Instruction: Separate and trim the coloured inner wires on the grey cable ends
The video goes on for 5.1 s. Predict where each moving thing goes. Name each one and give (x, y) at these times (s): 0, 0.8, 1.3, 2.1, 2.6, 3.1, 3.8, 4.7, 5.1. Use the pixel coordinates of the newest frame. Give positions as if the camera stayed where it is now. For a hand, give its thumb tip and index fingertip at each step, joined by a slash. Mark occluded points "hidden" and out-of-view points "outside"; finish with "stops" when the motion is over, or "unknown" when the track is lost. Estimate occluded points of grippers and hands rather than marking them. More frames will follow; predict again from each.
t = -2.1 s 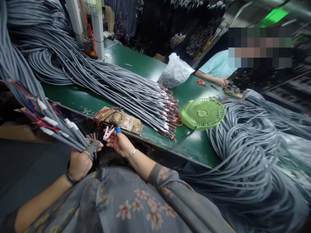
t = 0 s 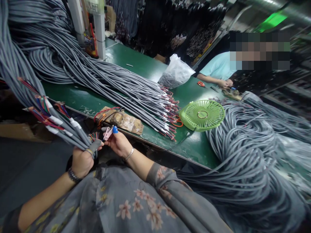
bundle of grey cables with coloured wire ends: (75, 138) (71, 144) (76, 142) (60, 145) (71, 151) (30, 166) (59, 158) (87, 149) (88, 151)
left hand: (101, 140)/(96, 142) (96, 145)/(92, 147) (101, 146)/(95, 148) (83, 146)/(79, 150) (101, 157)/(92, 158) (52, 163)/(58, 166) unknown
right hand: (108, 121)/(106, 133) (109, 127)/(108, 138) (97, 148)/(102, 147) (115, 152)/(114, 151) (77, 149)/(82, 144) (95, 163)/(94, 162) (100, 160)/(102, 159) (93, 153)/(103, 149) (90, 154)/(102, 151)

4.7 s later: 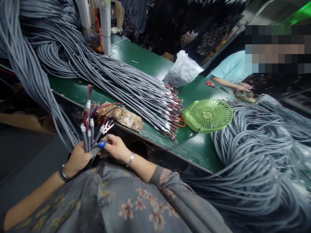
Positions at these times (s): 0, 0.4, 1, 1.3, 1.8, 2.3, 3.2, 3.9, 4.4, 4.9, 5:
bundle of grey cables with coloured wire ends: (86, 141) (86, 143) (72, 136) (80, 139) (75, 137) (73, 136) hidden (72, 134) (83, 127) stops
left hand: (107, 149)/(95, 155) (101, 154)/(96, 158) (97, 143)/(92, 149) (100, 148)/(96, 152) (97, 145)/(94, 152) (96, 144)/(95, 150) unknown
right hand: (90, 145)/(102, 143) (88, 146)/(100, 145) (93, 141)/(100, 142) (89, 142)/(99, 142) (104, 131)/(107, 136) (91, 141)/(101, 144) (90, 141)/(100, 144) (108, 124)/(109, 135) (108, 115)/(99, 127) (108, 115)/(102, 124) (108, 114)/(103, 124)

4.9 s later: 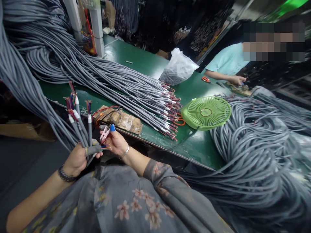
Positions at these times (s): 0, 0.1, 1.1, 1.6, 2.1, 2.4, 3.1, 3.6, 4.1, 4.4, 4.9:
bundle of grey cables with coloured wire ends: (81, 135) (81, 135) (78, 138) (70, 142) (76, 139) (78, 139) (88, 149) (85, 145) (75, 143) (69, 143) (78, 136)
left hand: (104, 149)/(97, 152) (104, 149)/(97, 153) (104, 147)/(99, 153) (100, 149)/(95, 154) (103, 146)/(98, 152) (104, 147)/(98, 153) (104, 160)/(98, 164) (106, 152)/(99, 159) (102, 150)/(96, 157) (100, 148)/(95, 155) (105, 146)/(101, 152)
right hand: (106, 119)/(100, 129) (106, 119)/(101, 129) (105, 122)/(102, 131) (103, 123)/(100, 132) (105, 124)/(104, 130) (106, 123)/(103, 132) (93, 156)/(100, 151) (94, 149)/(102, 147) (92, 145)/(101, 147) (99, 144)/(102, 146) (106, 123)/(102, 134)

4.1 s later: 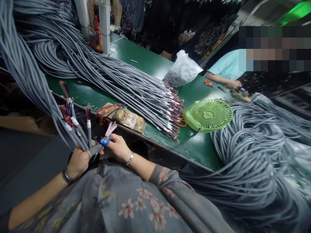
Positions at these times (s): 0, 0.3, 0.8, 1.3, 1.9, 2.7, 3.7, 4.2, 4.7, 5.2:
bundle of grey cables with coloured wire ends: (79, 138) (75, 137) (83, 131) (85, 131) (82, 135) (79, 135) (85, 133) (76, 135) (78, 132) (78, 133)
left hand: (105, 146)/(99, 153) (104, 144)/(98, 151) (109, 142)/(105, 148) (110, 141)/(104, 148) (108, 144)/(103, 149) (105, 144)/(101, 149) (109, 141)/(104, 147) (104, 143)/(99, 147) (106, 140)/(100, 144) (105, 142)/(99, 148)
right hand: (96, 141)/(103, 143) (102, 140)/(104, 142) (110, 120)/(105, 130) (109, 119)/(105, 129) (112, 117)/(107, 130) (97, 141)/(106, 141) (109, 118)/(107, 127) (110, 120)/(108, 130) (109, 121)/(107, 130) (110, 120)/(108, 127)

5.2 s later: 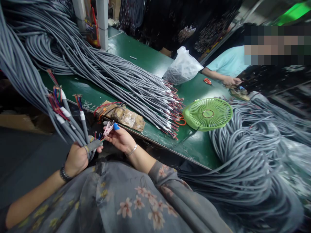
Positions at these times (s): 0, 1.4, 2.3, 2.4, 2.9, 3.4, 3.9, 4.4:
bundle of grey cables with coloured wire ends: (75, 133) (81, 138) (70, 138) (70, 138) (74, 134) (82, 133) (76, 137) (78, 133)
left hand: (103, 141)/(97, 147) (105, 148)/(97, 152) (97, 144)/(96, 148) (97, 144)/(96, 148) (104, 143)/(99, 147) (107, 142)/(104, 147) (104, 146)/(100, 149) (104, 142)/(101, 145)
right hand: (108, 119)/(106, 126) (97, 144)/(103, 143) (95, 145)/(104, 145) (95, 146)/(104, 146) (109, 120)/(102, 132) (109, 116)/(104, 126) (107, 119)/(105, 129) (107, 119)/(105, 127)

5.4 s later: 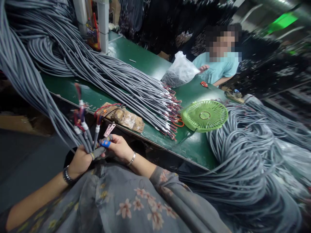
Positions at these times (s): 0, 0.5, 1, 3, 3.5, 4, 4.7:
bundle of grey cables with coloured wire ends: (85, 140) (79, 139) (82, 134) hidden (79, 139) (78, 138) (76, 139)
left hand: (108, 149)/(98, 156) (105, 147)/(98, 153) (105, 142)/(103, 144) unknown
right hand: (98, 145)/(103, 144) (97, 144)/(105, 145) (109, 116)/(105, 129) (109, 115)/(105, 127) (98, 139)/(103, 142) (98, 144)/(105, 143) (96, 143)/(103, 144)

